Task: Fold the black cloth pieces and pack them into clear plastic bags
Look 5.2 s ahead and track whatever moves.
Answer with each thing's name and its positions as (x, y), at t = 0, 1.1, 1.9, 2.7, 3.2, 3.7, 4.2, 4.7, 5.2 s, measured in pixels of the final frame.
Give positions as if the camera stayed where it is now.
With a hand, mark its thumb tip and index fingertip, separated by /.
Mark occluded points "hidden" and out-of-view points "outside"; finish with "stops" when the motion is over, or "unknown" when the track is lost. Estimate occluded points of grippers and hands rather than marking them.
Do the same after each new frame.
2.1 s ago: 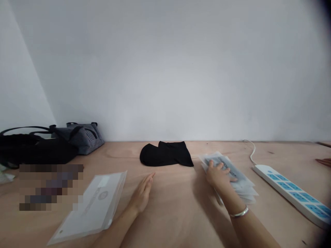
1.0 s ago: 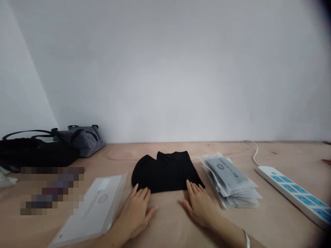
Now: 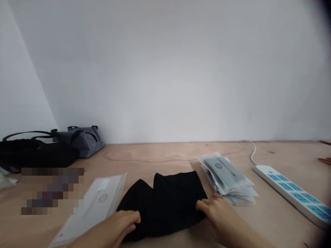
black cloth balaclava: (163, 205) (163, 188) (170, 185) (168, 183) (167, 185) (169, 187) (167, 188) (169, 195) (170, 192)
left hand: (137, 220)/(138, 229) (151, 182)/(151, 174) (139, 184)/(140, 174) (168, 201)/(169, 185) (155, 180)/(156, 172) (161, 203)/(167, 184) (162, 208)/(166, 185) (161, 185)/(162, 175) (155, 186)/(154, 176)
right hand: (211, 220)/(201, 217) (173, 187)/(173, 177) (158, 195)/(159, 179) unknown

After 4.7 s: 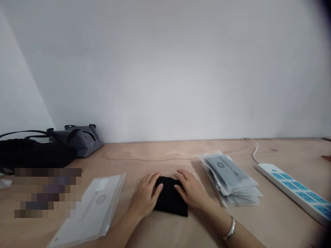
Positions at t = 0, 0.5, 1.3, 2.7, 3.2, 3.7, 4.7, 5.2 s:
black cloth balaclava: (170, 196) (170, 193) (183, 184) (172, 218) (172, 211) (171, 206) (169, 192) (168, 195)
clear plastic zip bag: (91, 209) (91, 209) (149, 200) (159, 187) (155, 188) (164, 187) stops
left hand: (161, 185)/(162, 175) (155, 186)/(154, 175) (161, 185)/(161, 191) (169, 193)/(173, 195) (167, 207)/(170, 190) (169, 215)/(176, 193) (156, 194)/(165, 194) (148, 206)/(152, 195)
right hand: (177, 188)/(173, 176) (170, 199)/(172, 183) (175, 191)/(172, 180) (173, 197)/(172, 193) (182, 232)/(170, 195) (176, 216)/(172, 189) (182, 192)/(174, 192) (174, 202)/(173, 191)

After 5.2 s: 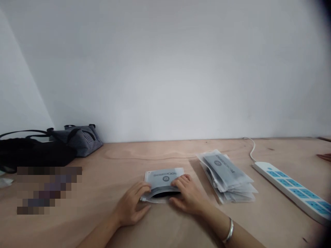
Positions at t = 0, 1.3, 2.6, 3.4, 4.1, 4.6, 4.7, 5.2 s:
clear plastic zip bag: (164, 185) (167, 185) (225, 165) (226, 165) (227, 167) (187, 162) (163, 173) (132, 203)
left hand: (147, 203)/(151, 192) (149, 204)/(158, 181) (153, 186)/(153, 177) unknown
right hand: (172, 199)/(171, 188) (182, 211)/(176, 188) (195, 167)/(193, 160) (172, 191)/(175, 177) (210, 162)/(208, 154) (190, 165)/(186, 162) (171, 178)/(165, 175) (165, 180)/(164, 178)

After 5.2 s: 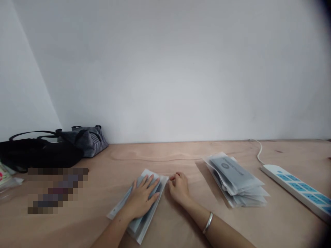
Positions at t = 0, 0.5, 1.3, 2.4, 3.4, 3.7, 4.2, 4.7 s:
black cloth balaclava: hidden hidden hidden (158, 188) (185, 187) stops
clear plastic zip bag: (140, 205) (139, 206) (140, 205) (138, 203) (107, 208) (104, 208) stops
left hand: (159, 194)/(160, 180) (155, 190)/(156, 180) (154, 189)/(156, 179) (150, 185)/(148, 176) (122, 196)/(122, 186) (102, 168)/(91, 172) (160, 189)/(154, 178) (179, 190)/(183, 185)
right hand: (171, 182)/(171, 180) (163, 173)/(163, 174) (159, 205)/(154, 207) (149, 188)/(152, 186) (177, 193)/(175, 182) unknown

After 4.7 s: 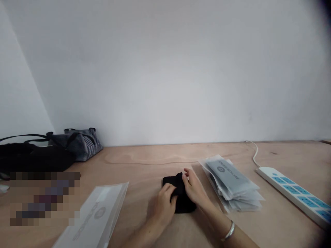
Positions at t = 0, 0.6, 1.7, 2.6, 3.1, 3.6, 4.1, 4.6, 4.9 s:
black cloth balaclava: (177, 193) (171, 190) (166, 189) (170, 215) (177, 214) stops
clear plastic zip bag: (228, 176) (228, 176) (228, 176) (228, 176) (229, 177) (175, 178) (158, 212) (157, 214) (157, 215)
left hand: (174, 195)/(179, 190) (172, 204)/(176, 195) (149, 173)/(153, 172) (166, 211)/(162, 191) (159, 201)/(158, 194) (137, 184)/(142, 178) (166, 201)/(171, 189) unknown
right hand: (185, 174)/(184, 168) (181, 187)/(177, 180) (194, 177)/(190, 176) (172, 211)/(176, 189) (209, 167)/(206, 160) (184, 180)/(173, 174) (180, 203)/(170, 186) (179, 199)/(180, 184) (173, 183)/(173, 188)

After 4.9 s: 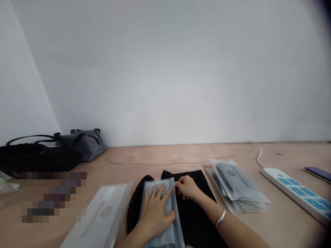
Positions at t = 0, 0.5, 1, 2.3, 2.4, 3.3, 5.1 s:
clear plastic zip bag: (161, 214) (161, 213) (160, 214) (160, 214) (161, 214) (160, 212) (100, 212)
folded black cloth: hidden hidden hidden hidden hidden (173, 189) (196, 182)

